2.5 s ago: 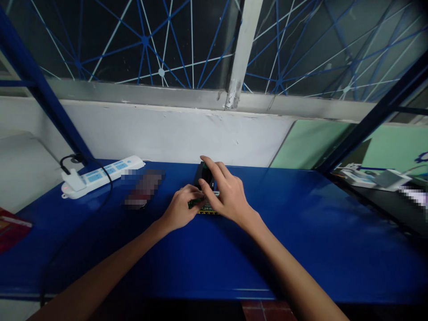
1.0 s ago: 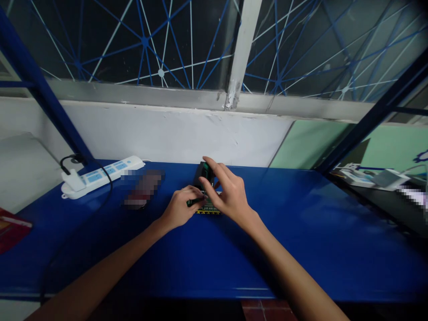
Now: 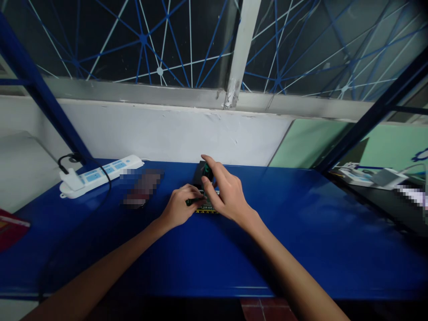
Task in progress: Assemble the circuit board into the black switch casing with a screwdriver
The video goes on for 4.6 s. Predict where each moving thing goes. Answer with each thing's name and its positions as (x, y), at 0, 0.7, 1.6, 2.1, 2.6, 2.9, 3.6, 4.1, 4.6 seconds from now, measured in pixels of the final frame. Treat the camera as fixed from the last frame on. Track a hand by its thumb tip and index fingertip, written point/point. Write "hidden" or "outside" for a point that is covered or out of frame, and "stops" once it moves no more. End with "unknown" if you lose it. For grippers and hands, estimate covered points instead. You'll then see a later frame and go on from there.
green and black screwdriver: (207, 176) (207, 174) (207, 176) (205, 174) (205, 174) (205, 176) (213, 173) (251, 164) (245, 166)
left hand: (206, 199)/(206, 201) (205, 200)/(207, 198) (204, 200)/(208, 201) (202, 199)/(207, 201) (203, 200)/(208, 202) (202, 200)/(208, 202) (204, 202)/(209, 195) (205, 212)/(208, 194) (205, 212)/(208, 195)
right hand: (206, 179)/(202, 157) (205, 178)/(204, 157) (204, 179)/(205, 160) (201, 181)/(205, 156) (203, 179)/(204, 159) (201, 180)/(201, 160) (207, 175)/(211, 160) (248, 159)/(251, 149) (241, 164)/(243, 154)

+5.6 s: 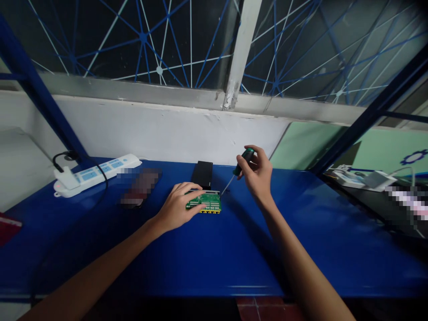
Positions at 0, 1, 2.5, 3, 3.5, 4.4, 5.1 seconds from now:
green and black screwdriver: (241, 165) (224, 172) (224, 170) (224, 170) (232, 164) (231, 167) (225, 168)
left hand: (204, 204)/(208, 194) (203, 203)/(205, 204) (203, 202)/(202, 204) (203, 202)/(200, 204) (206, 211)/(206, 193) stops
right hand: (240, 158)/(244, 148) (221, 165)/(228, 156) (221, 166)/(229, 153) (219, 167)/(227, 154) (230, 161)/(238, 147) (226, 165)/(232, 152) (223, 167)/(223, 152)

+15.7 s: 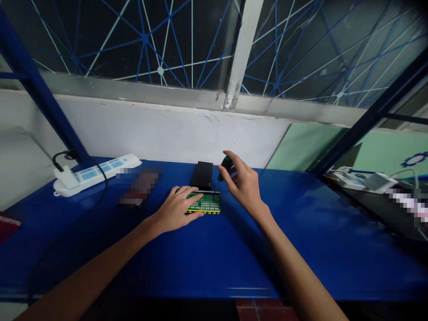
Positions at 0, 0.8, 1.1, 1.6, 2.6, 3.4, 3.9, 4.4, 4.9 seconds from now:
green and black screwdriver: (225, 168) (223, 169) (223, 168) (223, 168) (240, 169) (237, 166) (225, 168) (215, 166) (227, 169)
green circuit board in switch tray: (203, 202) (202, 203) (203, 202) (203, 202) (203, 203) (202, 203) (199, 202) (204, 205) (215, 211)
left hand: (203, 212)/(205, 196) (202, 213)/(204, 196) (203, 213)/(204, 196) (203, 213)/(204, 196) (202, 213)/(204, 196) (204, 206)/(206, 194) (190, 219)/(195, 187) (190, 218)/(194, 192) (200, 223)/(203, 196)
right hand: (223, 168)/(223, 153) (220, 170)/(222, 154) (220, 170)/(222, 153) (219, 171)/(222, 152) (236, 168)/(235, 154) (237, 160)/(241, 147) (224, 165)/(231, 149) (213, 162)/(218, 146) (227, 164)/(232, 149)

